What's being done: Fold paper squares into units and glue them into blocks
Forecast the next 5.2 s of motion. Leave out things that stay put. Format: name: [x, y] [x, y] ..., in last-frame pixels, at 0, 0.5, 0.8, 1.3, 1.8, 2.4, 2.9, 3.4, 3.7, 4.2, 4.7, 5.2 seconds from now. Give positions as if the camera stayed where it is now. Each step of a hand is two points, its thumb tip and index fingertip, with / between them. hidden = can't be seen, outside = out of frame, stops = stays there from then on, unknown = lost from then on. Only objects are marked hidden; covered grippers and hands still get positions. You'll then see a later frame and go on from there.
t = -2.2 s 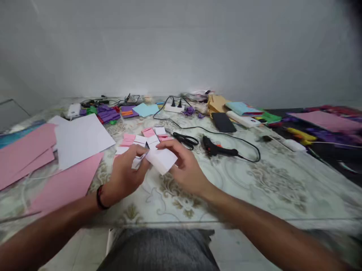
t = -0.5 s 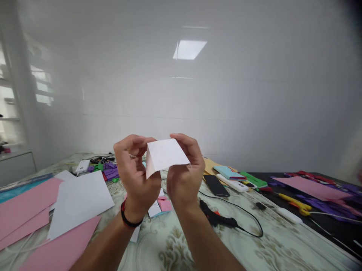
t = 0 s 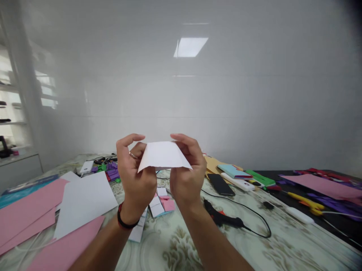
small white paper square: [164, 155] [167, 153] [166, 152] [167, 154] [166, 157] [165, 164] [166, 167] [164, 161] [163, 164] [162, 179] [160, 164] [160, 175]
left hand: [153, 156]/[147, 142] [151, 154]/[159, 146] [155, 155]/[163, 146] [159, 158]/[169, 152] [160, 150]/[160, 152] [155, 151]/[155, 158] [161, 154]/[162, 157] [156, 156]/[157, 152] [160, 156]/[157, 161] [160, 166]/[158, 177] [154, 155]/[153, 163] [161, 161]/[161, 169]
right hand: [168, 152]/[173, 138] [168, 146]/[173, 135] [169, 151]/[169, 144] [186, 158]/[173, 153] [170, 151]/[171, 153] [171, 152]/[172, 157] [168, 154]/[168, 158] [170, 155]/[172, 159] [167, 153]/[168, 156] [167, 167]/[167, 169] [170, 154]/[171, 153] [164, 162]/[165, 165]

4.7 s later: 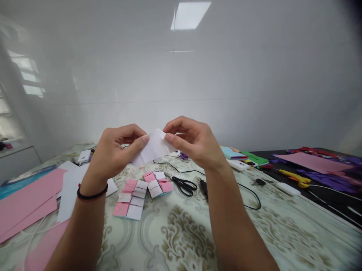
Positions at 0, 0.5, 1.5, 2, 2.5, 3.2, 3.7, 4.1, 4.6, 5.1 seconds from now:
small white paper square: [154, 148] [154, 159] [148, 153] [147, 152] [151, 152] [156, 151] [157, 153] [156, 153] [173, 138] [157, 147]
left hand: [147, 138]/[146, 147] [155, 144]/[155, 152] [149, 139]/[149, 145] [153, 139]/[153, 143] [153, 140]/[152, 144] [144, 140]/[142, 144] [149, 142]/[147, 146] [149, 142]/[148, 146] [143, 134]/[140, 139] [161, 138]/[159, 142]
right hand: [164, 136]/[166, 135] [158, 145]/[159, 148] [165, 148]/[166, 148] [155, 146]/[161, 147] [154, 140]/[158, 141] [165, 137]/[169, 140] [157, 142]/[158, 144] [150, 142]/[153, 146] [172, 124]/[175, 128] [162, 138]/[163, 133]

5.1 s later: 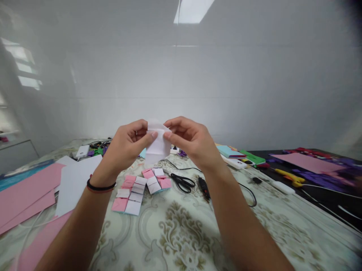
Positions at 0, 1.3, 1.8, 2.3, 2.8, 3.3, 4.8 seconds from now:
small white paper square: [157, 142] [156, 210] [155, 204] [158, 214] [155, 212] [159, 219] [155, 203]
left hand: [161, 134]/[159, 138] [160, 205]/[159, 195] [159, 203]/[161, 204] [156, 207]/[158, 211] [155, 201]/[155, 205] [158, 211]/[159, 213] [153, 191]/[152, 197]
right hand: [163, 133]/[163, 129] [162, 205]/[161, 202] [163, 203]/[163, 204] [164, 211]/[164, 212] [169, 204]/[170, 204] [164, 213]/[165, 215] [167, 209]/[157, 207]

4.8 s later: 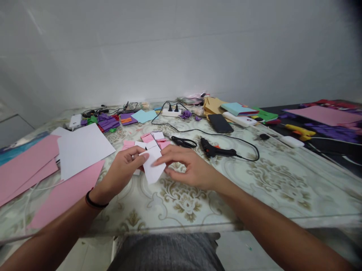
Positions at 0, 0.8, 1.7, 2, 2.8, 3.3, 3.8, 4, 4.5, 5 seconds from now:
small white paper square: [153, 165] [158, 159] [156, 167] [153, 164] [156, 168] [159, 170] [159, 168] [159, 168] [157, 169] [156, 173]
left hand: [150, 154]/[150, 159] [157, 165]/[156, 169] [154, 159]/[147, 157] [158, 164]/[153, 162] [154, 161]/[153, 159] [148, 163]/[154, 164] [152, 166]/[156, 161] [154, 163]/[154, 157] [157, 162]/[157, 164] [156, 165]/[156, 170]
right hand: [165, 169]/[154, 169] [158, 167]/[160, 170] [161, 165]/[160, 157] [157, 171]/[159, 157] [159, 167]/[158, 157] [166, 162]/[162, 166] [160, 164]/[162, 159] [160, 164]/[161, 159] [159, 164]/[158, 159] [157, 165]/[158, 170]

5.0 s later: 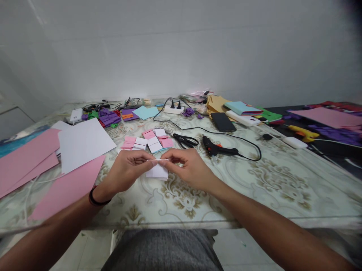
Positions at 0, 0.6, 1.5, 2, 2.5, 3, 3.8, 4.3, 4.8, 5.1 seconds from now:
small white paper square: [157, 169] [161, 166] [162, 179] [158, 173] [158, 165] [158, 158] [158, 157] [159, 159] [159, 153] [159, 160]
left hand: [158, 161]/[158, 166] [156, 155]/[153, 159] [156, 168]/[159, 173] [157, 162]/[157, 166] [157, 156]/[158, 161] [155, 158]/[156, 149] [155, 155]/[155, 145] [164, 174]/[162, 147] [154, 154]/[158, 150] [154, 160]/[158, 151]
right hand: [159, 162]/[159, 166] [164, 156]/[165, 162] [163, 173]/[164, 171] [165, 168]/[166, 167] [166, 159]/[169, 159] [164, 159]/[165, 151] [161, 167]/[159, 146] [166, 151]/[165, 151] [163, 158]/[161, 149] [163, 156]/[162, 150]

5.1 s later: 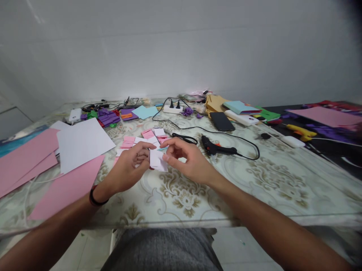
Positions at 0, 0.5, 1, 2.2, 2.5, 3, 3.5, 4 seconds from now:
small white paper square: [158, 160] [158, 154] [160, 159] [161, 162] [159, 158] [156, 154] [157, 154] [155, 152]
left hand: [153, 159]/[157, 151] [153, 156]/[156, 149] [153, 159]/[153, 156] [154, 159]/[155, 154] [148, 155]/[152, 155] [152, 155]/[151, 145] [152, 152]/[150, 146] [154, 158]/[158, 157]
right hand: [162, 156]/[161, 149] [160, 160]/[160, 152] [166, 149]/[165, 149] [163, 159]/[163, 157] [166, 155]/[162, 147] [165, 151]/[160, 147] [161, 155]/[169, 150] [162, 155]/[164, 154]

